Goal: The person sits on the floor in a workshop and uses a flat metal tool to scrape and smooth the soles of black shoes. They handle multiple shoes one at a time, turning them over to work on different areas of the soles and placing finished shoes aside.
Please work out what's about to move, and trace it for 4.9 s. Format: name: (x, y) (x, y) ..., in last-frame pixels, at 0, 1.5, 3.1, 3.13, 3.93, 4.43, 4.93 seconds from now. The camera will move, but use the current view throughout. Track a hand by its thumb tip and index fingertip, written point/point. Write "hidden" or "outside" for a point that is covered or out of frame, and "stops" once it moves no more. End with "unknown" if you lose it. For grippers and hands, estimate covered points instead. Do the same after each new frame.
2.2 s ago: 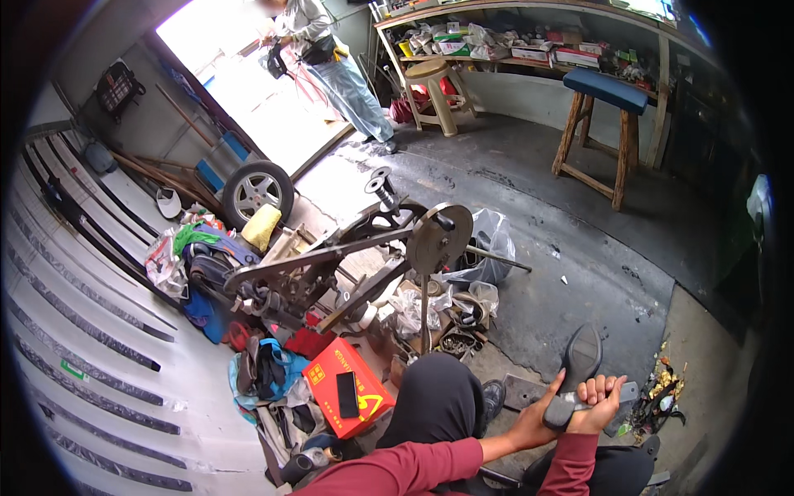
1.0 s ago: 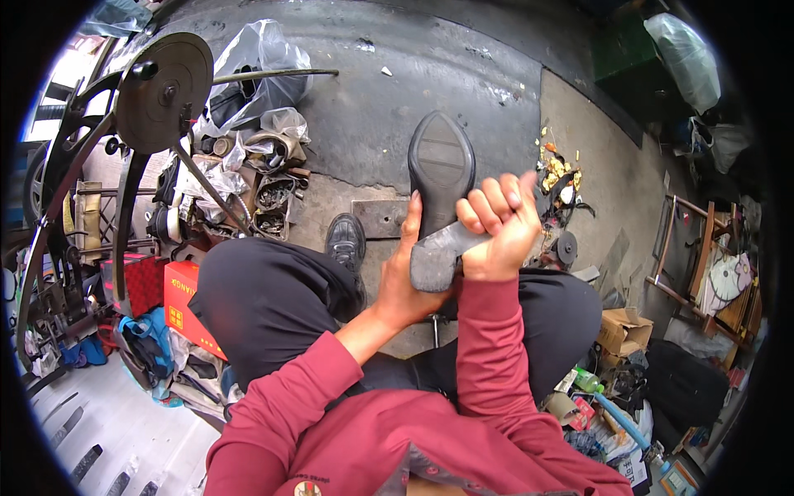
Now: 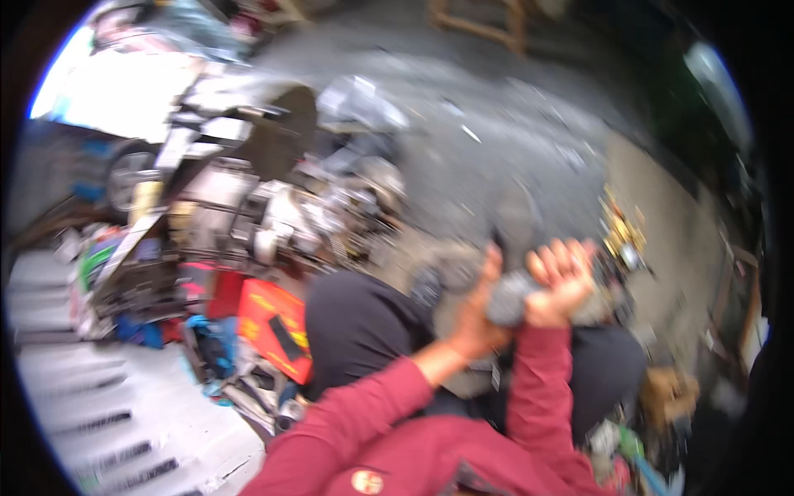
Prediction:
left hand: (517, 315)/(492, 252) (525, 298)/(489, 239) (521, 303)/(493, 240) (521, 305)/(494, 242) (517, 313)/(502, 253) (518, 311)/(489, 243) (512, 313)/(485, 247)

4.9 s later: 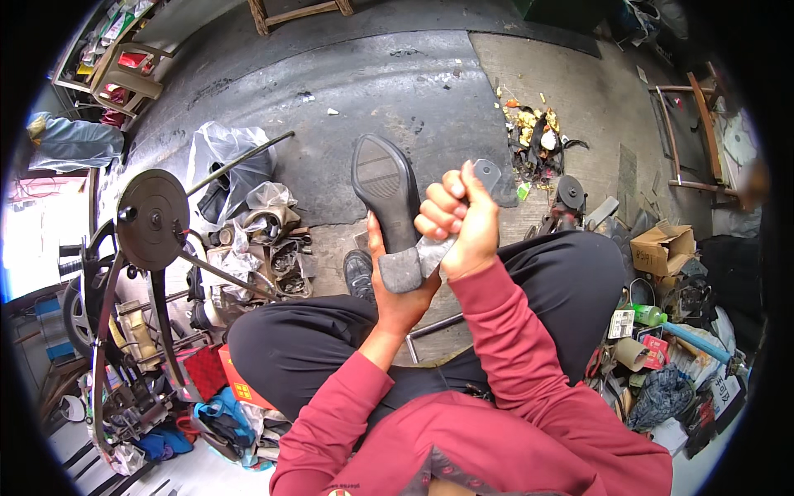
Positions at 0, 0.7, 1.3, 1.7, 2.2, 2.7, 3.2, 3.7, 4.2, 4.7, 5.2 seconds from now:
flat metal blade tool: (459, 217) (460, 230) (453, 229) (457, 220) (463, 237) (468, 232) (455, 230) (459, 233) (457, 215) (462, 229) (459, 222)
left hand: (435, 265)/(368, 218) (431, 258)/(388, 217) (438, 260)/(367, 214) (439, 251)/(366, 206) (448, 253)/(367, 205) (444, 258)/(371, 207) (442, 258)/(369, 208) (440, 256)/(369, 207) (444, 253)/(365, 204) (443, 262)/(373, 209) (442, 251)/(369, 205)
right hand: (472, 158)/(461, 191) (492, 181)/(466, 219) (473, 172)/(458, 211) (478, 170)/(457, 206) (490, 186)/(467, 216) (500, 179)/(478, 216) (484, 174)/(463, 215) (488, 183)/(464, 223) (483, 164)/(465, 191) (490, 166)/(473, 208) (509, 162)/(490, 197)

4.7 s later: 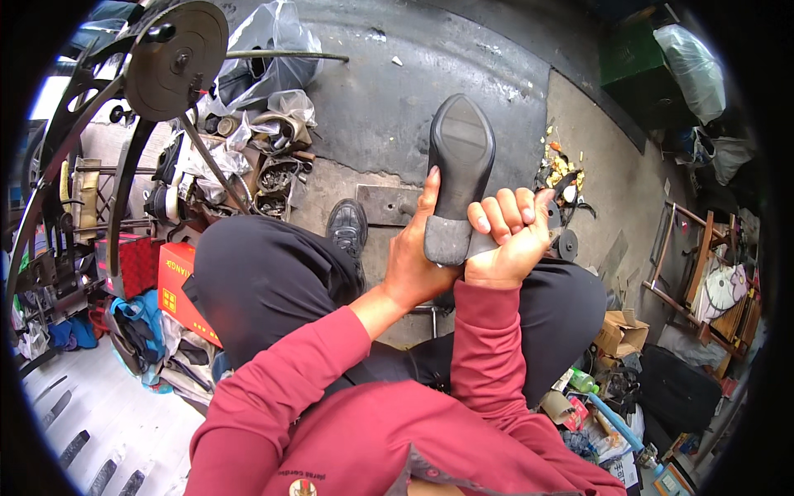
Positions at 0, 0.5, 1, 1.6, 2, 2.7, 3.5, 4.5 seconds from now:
flat metal blade tool: (506, 231) (501, 222) (555, 240) (676, 278) (678, 259) (659, 205) (658, 206) (660, 216)
translucent plastic bag with shoes: (270, 55) (270, 55) (270, 55) (270, 55) (270, 55) (280, 60) outside (468, 14)
left hand: (463, 251)/(428, 168) (467, 241)/(423, 162) (466, 242)/(427, 162) (461, 264)/(421, 164) (329, 148)/(313, 107) (276, 20)/(266, 26) outside (404, 75)/(396, 85)
right hand: (557, 191)/(530, 218) (568, 196)/(544, 216) (620, 230)/(599, 248) (728, 284)/(696, 283) (724, 256)/(682, 254) (710, 205)/(667, 207) (702, 211)/(663, 213) (691, 210)/(656, 218)

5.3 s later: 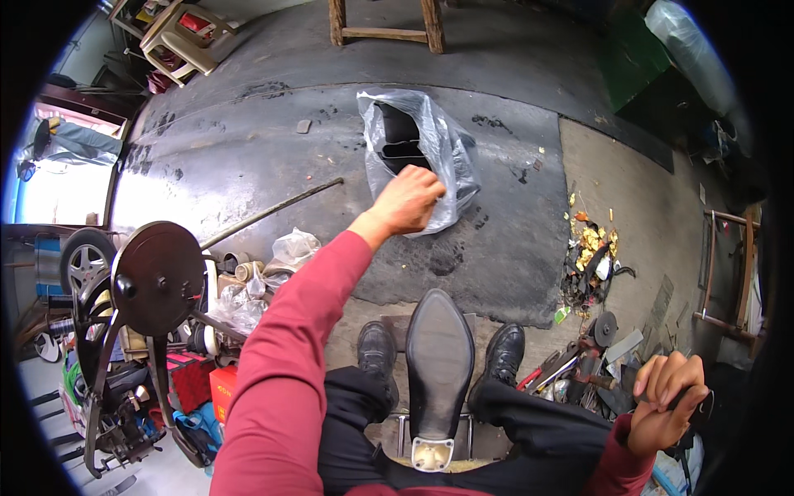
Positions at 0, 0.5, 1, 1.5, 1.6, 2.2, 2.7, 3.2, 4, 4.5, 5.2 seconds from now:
black heeled shoe: (438, 374) (438, 374) (438, 374) (438, 374) (438, 374) (438, 374) (438, 374) (438, 374) (438, 374) (440, 372) (490, 308)
flat metal blade tool: (670, 394) (668, 395) (660, 390) (646, 424) (646, 437) (581, 390) (529, 347) (530, 348) (509, 403) (445, 427) (550, 353)
translucent plastic bag with shoes: (419, 155) (402, 173) (400, 187) stops
black heeled lace-up shoe: (404, 157) (384, 197) (384, 185) (377, 177) (367, 181) (390, 408) (537, 472) (544, 442) (307, 352) (291, 345) (294, 391)
left hand: (431, 201)/(438, 195) (387, 223)/(373, 224) (398, 199)/(381, 201) (382, 188)/(362, 165) (362, 181)/(342, 154) (300, 323)/(310, 282) (411, 408)/(316, 340) (442, 402)/(404, 319) (287, 294)/(304, 258) (279, 290)/(284, 254) (283, 317)/(310, 282)
right hand: (705, 394)/(664, 398) (700, 391)/(660, 397) (691, 387)/(652, 396) (671, 426)/(630, 420) (659, 430)/(622, 423) (548, 391)/(550, 379) (497, 364)/(511, 322) (488, 373)/(528, 300) (462, 424)/(474, 394) (430, 452)/(440, 409) (509, 337)/(519, 303)

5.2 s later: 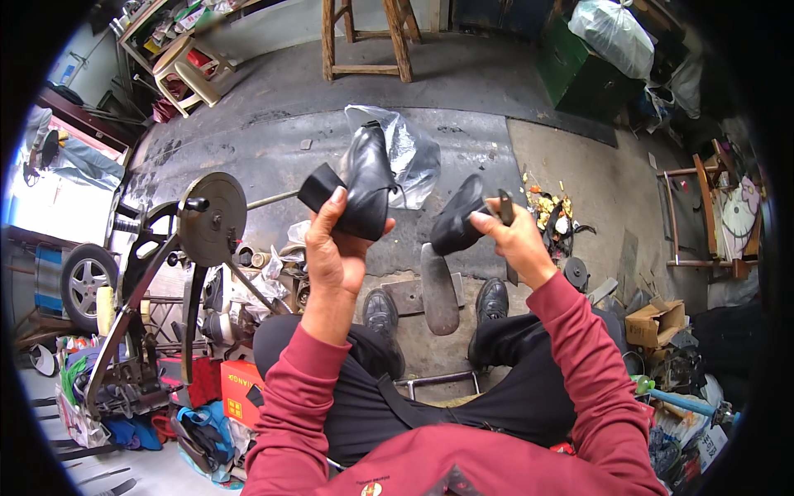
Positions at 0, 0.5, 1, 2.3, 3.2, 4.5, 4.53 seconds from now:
black heeled shoe: (462, 218) (454, 199) (436, 210) (494, 208) (486, 198) stops
flat metal blade tool: (509, 229) (502, 230) (487, 220) (528, 203) hidden (543, 256) (544, 259)
black heeled lace-up shoe: (360, 184) (389, 187) (387, 178) (380, 185) (389, 202) (415, 229) (417, 228)
left hand: (336, 192)/(349, 184) (375, 187)/(371, 172) (383, 179)/(374, 169) (393, 185)/(379, 178) (402, 209)/(391, 196) (400, 206)/(407, 213) (401, 206)/(409, 213)
right hand: (474, 213)/(479, 206) (478, 208)/(481, 201) (458, 232)/(472, 195) (523, 205)/(531, 206) (501, 222)/(512, 218) (574, 207)/(554, 217) (573, 207)/(555, 217)

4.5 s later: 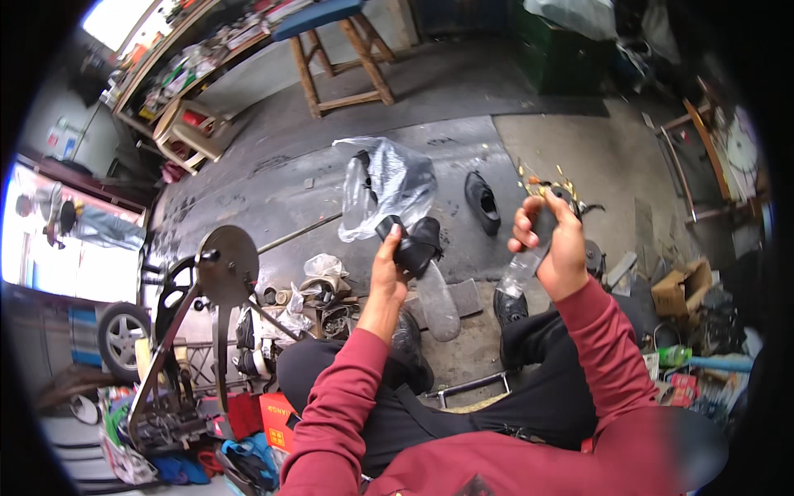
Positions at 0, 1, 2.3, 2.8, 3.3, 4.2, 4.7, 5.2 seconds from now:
flat metal blade tool: (530, 249) (526, 259) (501, 281) (497, 277) (494, 274) (501, 271) stops
black heeled lace-up shoe: (414, 244) (428, 297) (437, 279) (436, 278) (437, 279) (439, 276) (432, 281) (432, 278)
left hand: (394, 227)/(405, 231) (466, 350)/(432, 326) (467, 320)/(410, 285) (465, 316)/(406, 286) (467, 316)/(409, 287) stops
right hand: (550, 190)/(531, 206) (543, 196)/(519, 218) (512, 247)/(493, 240) (507, 243)/(486, 237) (502, 243)/(480, 238) (513, 241)/(490, 234) (509, 238)/(490, 241) (512, 239)/(494, 240)

